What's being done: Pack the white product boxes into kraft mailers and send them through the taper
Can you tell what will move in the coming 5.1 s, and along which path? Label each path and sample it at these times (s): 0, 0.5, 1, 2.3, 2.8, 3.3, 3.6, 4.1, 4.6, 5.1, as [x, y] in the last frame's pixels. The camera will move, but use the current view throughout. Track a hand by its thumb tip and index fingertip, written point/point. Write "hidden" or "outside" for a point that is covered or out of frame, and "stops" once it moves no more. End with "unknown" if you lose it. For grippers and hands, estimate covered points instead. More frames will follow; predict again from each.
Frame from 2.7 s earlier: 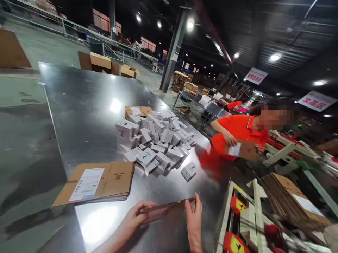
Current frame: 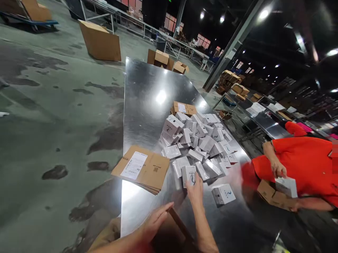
kraft mailer with shipping label: [172, 228] [175, 239] [172, 239] hidden hidden hidden hidden hidden hidden hidden
kraft mailer with shipping label: [142, 167] [142, 167] [142, 167] [142, 167] [142, 163] [151, 171] [177, 202] [180, 237] [177, 236] [165, 225]
white product box: [189, 176] [175, 240] [171, 242] hidden hidden hidden hidden hidden hidden hidden
left hand: [169, 212]/[177, 205] [175, 214]/[175, 205] [169, 247]/[169, 215] unknown
right hand: [189, 182]/[198, 173] outside/[189, 232] [178, 246]/[179, 228] unknown

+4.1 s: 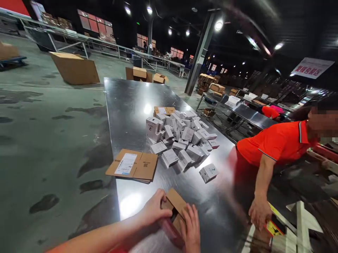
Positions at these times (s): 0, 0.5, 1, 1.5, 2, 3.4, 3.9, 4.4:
kraft mailer with shipping label: [174, 214] [171, 213] [159, 209] [164, 220] [165, 214] [239, 220] hidden hidden
white product box: [170, 157] [170, 157] [168, 158] [166, 205] hidden hidden hidden hidden
left hand: [169, 213]/[169, 203] [156, 214]/[161, 194] [153, 190]/[159, 185] [158, 183]/[165, 185] [160, 224]/[161, 221] [235, 205]/[232, 195] [168, 160]/[168, 157] [129, 149]/[128, 152]
right hand: [182, 221]/[182, 209] [184, 206]/[180, 206] [168, 164]/[173, 157] [168, 218]/[170, 197] [170, 210]/[178, 193] [191, 226]/[194, 217] [184, 200]/[183, 194] unknown

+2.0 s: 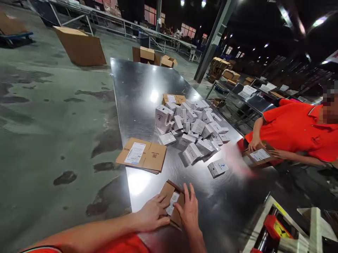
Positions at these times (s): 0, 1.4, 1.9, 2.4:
kraft mailer with shipping label: [173, 204] [249, 217] hidden hidden
left hand: [169, 216]/[170, 212] [244, 204]/[241, 193] [178, 154]/[178, 150] [138, 139]/[137, 141]
right hand: [179, 203]/[187, 187] [198, 218]/[201, 210] [192, 194]/[191, 187] unknown

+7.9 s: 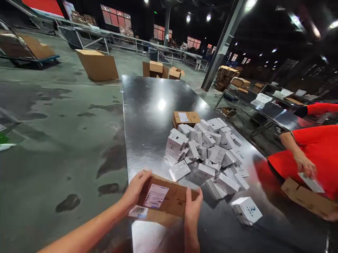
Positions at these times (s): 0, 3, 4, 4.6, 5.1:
kraft mailer with shipping label: [167, 197] outside outside outside outside
white product box: [180, 170] outside outside hidden hidden
left hand: [155, 177]/[150, 185] [211, 238]/[214, 238] [195, 249]/[197, 252] unknown
right hand: [193, 191]/[203, 191] outside outside outside outside

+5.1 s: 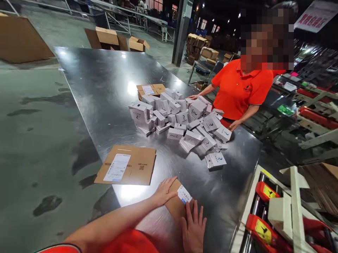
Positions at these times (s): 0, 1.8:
left hand: [176, 193]/[177, 178] [117, 145]/[117, 146]
right hand: [182, 218]/[185, 204] [148, 150]/[157, 145]

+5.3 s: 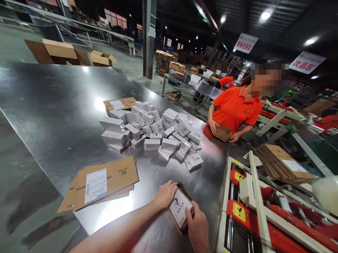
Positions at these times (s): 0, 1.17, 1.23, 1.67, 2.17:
kraft mailer with shipping label: [181, 208] [176, 209] [175, 207] [175, 209] [176, 203]
right hand: [189, 207]/[191, 202] [184, 221]/[181, 207] [186, 222]/[182, 208] [181, 211]/[191, 206] [183, 202]/[192, 195]

